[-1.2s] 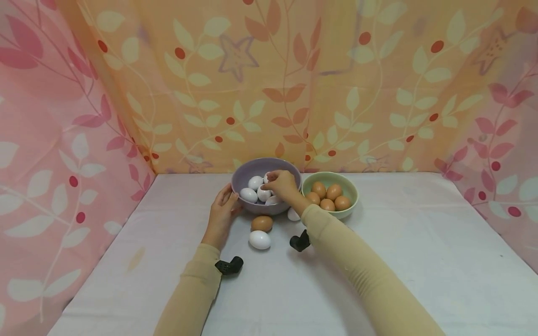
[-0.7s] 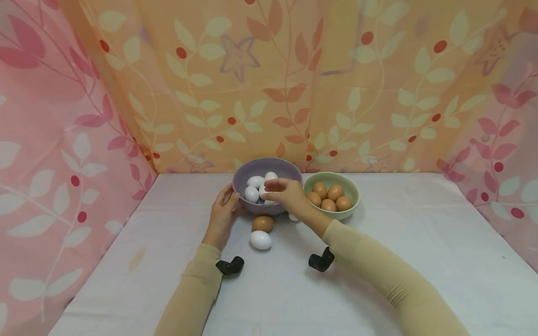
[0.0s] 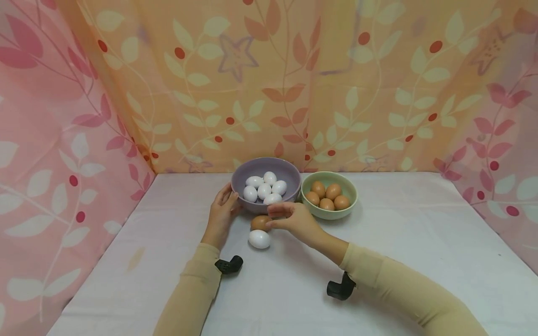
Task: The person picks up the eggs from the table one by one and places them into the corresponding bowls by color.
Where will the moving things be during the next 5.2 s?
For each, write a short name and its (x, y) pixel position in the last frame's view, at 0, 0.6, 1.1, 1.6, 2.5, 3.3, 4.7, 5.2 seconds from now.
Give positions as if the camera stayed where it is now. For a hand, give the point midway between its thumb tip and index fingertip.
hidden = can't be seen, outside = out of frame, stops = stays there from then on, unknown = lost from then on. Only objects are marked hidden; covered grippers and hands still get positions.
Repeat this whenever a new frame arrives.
white egg: (259, 239) (259, 239) (258, 240) (256, 243) (260, 194) (258, 196) stops
right hand: (266, 218) (263, 232) (260, 237) (253, 243) (257, 193) (255, 197) (255, 193) (263, 207)

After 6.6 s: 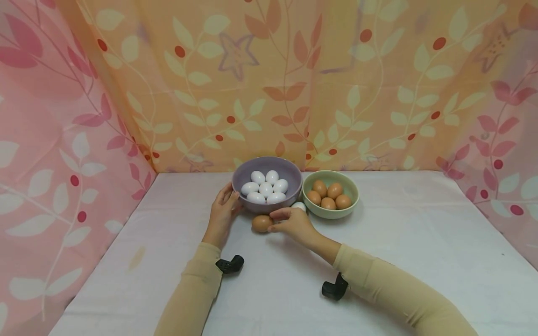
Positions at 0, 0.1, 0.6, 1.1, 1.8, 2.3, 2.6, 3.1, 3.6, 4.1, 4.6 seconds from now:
brown egg: (262, 224) (262, 224) (261, 229) (281, 221) (318, 198) (330, 191) stops
right hand: (267, 224) (267, 224) (261, 228) (281, 220) (320, 197) (331, 188) (331, 186) (330, 187) (321, 190) (304, 214) (299, 217)

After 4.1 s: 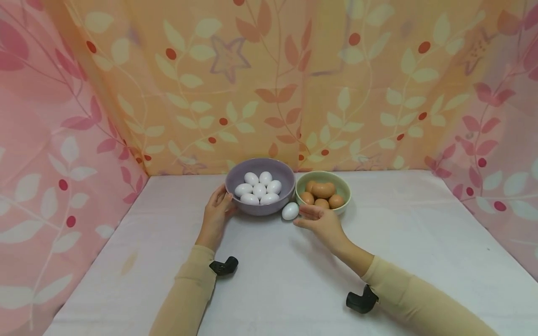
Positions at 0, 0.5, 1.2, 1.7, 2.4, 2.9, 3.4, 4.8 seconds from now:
white egg: (290, 211) (290, 211) (287, 215) (281, 220) (279, 221) (281, 222) (280, 206) (262, 186)
right hand: (297, 214) (293, 217) (289, 217) (282, 219) (277, 219) (280, 218) (278, 203) (259, 183)

